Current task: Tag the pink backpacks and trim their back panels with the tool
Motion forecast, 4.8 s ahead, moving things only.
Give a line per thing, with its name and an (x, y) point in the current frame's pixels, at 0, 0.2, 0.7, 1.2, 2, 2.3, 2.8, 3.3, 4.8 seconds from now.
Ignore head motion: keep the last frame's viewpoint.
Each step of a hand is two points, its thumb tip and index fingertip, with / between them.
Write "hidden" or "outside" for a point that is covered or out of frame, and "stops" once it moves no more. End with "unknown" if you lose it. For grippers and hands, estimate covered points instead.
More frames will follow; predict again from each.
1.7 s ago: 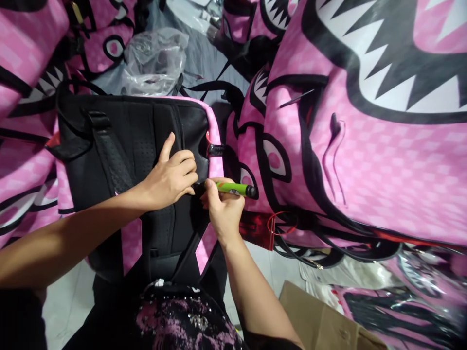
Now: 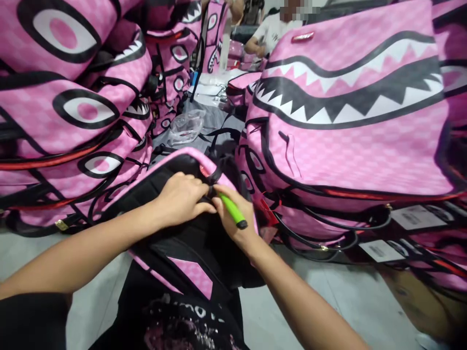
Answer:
pink shark backpack with black back panel: (188, 226) (187, 230) (193, 224) (192, 222) (191, 214) (191, 214) (190, 213) (194, 211) (185, 212)
green pen-shaped tool: (232, 208) (219, 212) (210, 228) (220, 203) (214, 201) (218, 172) (217, 171) (219, 190) (203, 194)
left hand: (211, 206)/(199, 194) (187, 205)/(181, 196) (193, 192)/(213, 160) (198, 187)/(215, 164) (199, 179)/(209, 162) (200, 184)/(208, 160) (191, 187)/(207, 159) (193, 179)/(206, 159) (195, 176)/(205, 160)
right hand: (217, 199)/(212, 189) (206, 203)/(202, 194) (199, 223)/(197, 208) (211, 203)/(207, 196) (212, 203)/(206, 194) (201, 192)/(209, 170) (205, 189)/(209, 168) (216, 193)/(209, 183) (200, 192)/(195, 190)

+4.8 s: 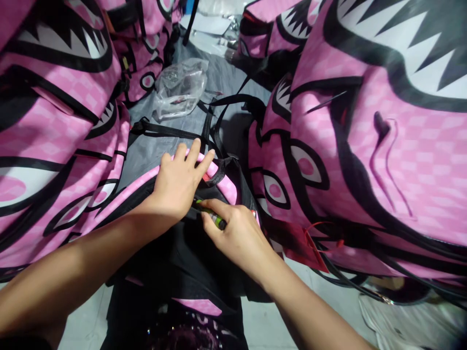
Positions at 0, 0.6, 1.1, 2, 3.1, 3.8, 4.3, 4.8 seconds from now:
pink shark backpack with black back panel: (182, 241) (184, 234) (184, 234) (186, 236) (201, 270) (206, 263) (201, 259) (196, 255)
green pen-shaped tool: (210, 214) (213, 217) (214, 217) (216, 218) (205, 245) (209, 231) (178, 224) (176, 219)
left hand: (195, 179)/(212, 152) (198, 183)/(213, 154) (199, 184)/(214, 153) (196, 184)/(214, 154) (160, 221)/(196, 164) (151, 198)/(179, 142) (149, 193)/(182, 141) (149, 190)/(181, 140)
right hand: (206, 213)/(196, 205) (206, 212)/(199, 204) (206, 213)/(199, 205) (208, 214)/(201, 205) (198, 243)/(187, 228) (206, 231)/(196, 219) (174, 226)/(162, 212) (174, 223)/(162, 209)

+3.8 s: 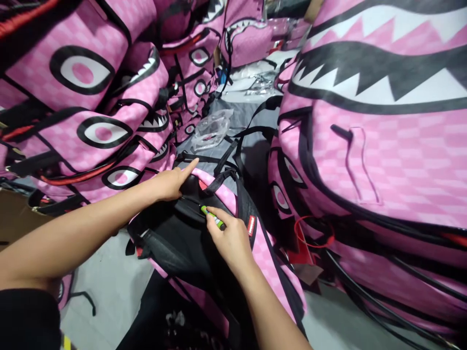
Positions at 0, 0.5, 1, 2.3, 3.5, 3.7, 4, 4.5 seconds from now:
pink shark backpack with black back panel: (212, 248) (206, 240) (202, 235) (208, 233) (205, 230) stops
green pen-shaped tool: (212, 218) (190, 206) (190, 204) (198, 206) (195, 204) (197, 203) (194, 199) (194, 199)
right hand: (209, 215)/(204, 209) (187, 206)/(182, 198) (188, 205)/(183, 198) (195, 206)/(189, 199) (196, 205)/(189, 200) (194, 202)/(189, 194) (193, 201)/(189, 195) (198, 205)/(187, 201)

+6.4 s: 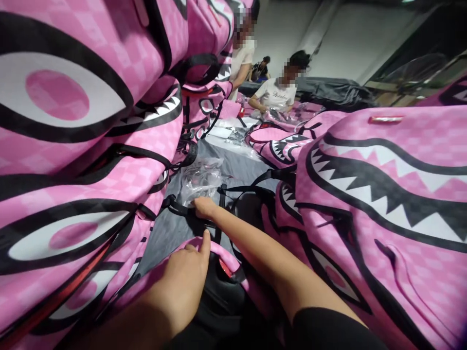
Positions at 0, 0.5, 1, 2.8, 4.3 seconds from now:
pink shark backpack with black back panel: (208, 297) (203, 271) (204, 291) outside (198, 347)
clear plastic bag of small parts: (200, 182) (200, 178) (200, 189) (199, 192) (195, 192)
left hand: (189, 276)/(204, 233) (199, 268)/(209, 236) (200, 274)/(204, 243) (196, 204)/(194, 194) (178, 321)/(188, 278)
right hand: (193, 211)/(194, 205) (191, 195)/(193, 190) (194, 203)/(196, 197) unknown

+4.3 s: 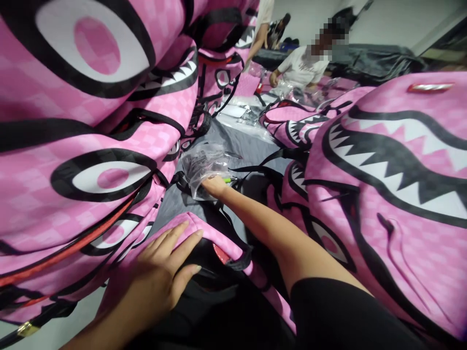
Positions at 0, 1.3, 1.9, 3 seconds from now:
pink shark backpack with black back panel: (204, 287) (210, 341) (205, 333) (272, 346)
left hand: (191, 262)/(200, 232) (167, 291)/(153, 246) (166, 287)/(159, 255) (189, 333)/(170, 246)
right hand: (200, 190)/(200, 183) (230, 277)/(219, 271) (194, 276)/(187, 266) unknown

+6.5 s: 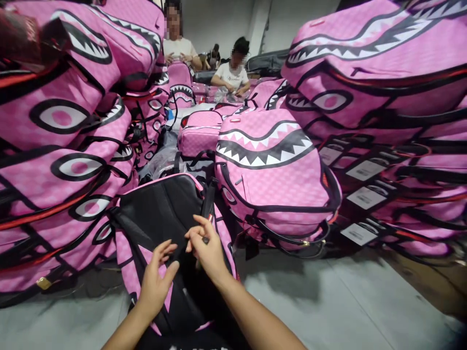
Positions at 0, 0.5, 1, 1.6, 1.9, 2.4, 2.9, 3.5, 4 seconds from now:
green pen-shaped tool: (198, 261) (193, 236) (220, 223) (215, 228) (219, 212) (226, 212) (220, 210) (222, 204) (219, 201)
pink shark backpack with black back panel: (171, 243) (176, 239) (170, 233) (174, 216) (172, 219) (168, 219) (164, 215) stops
left hand: (177, 260)/(174, 243) (187, 203)/(189, 199) (199, 215)/(200, 206) (203, 219)/(201, 214) (197, 210)/(195, 205) (200, 215)/(198, 212) stops
right hand: (186, 233)/(186, 220) (189, 233)/(189, 223) (213, 225)/(218, 220) (206, 227)/(208, 223) (209, 208)/(209, 211) (215, 205)/(215, 209) (209, 207)/(210, 210) (209, 202)/(211, 210) (208, 199)/(211, 210)

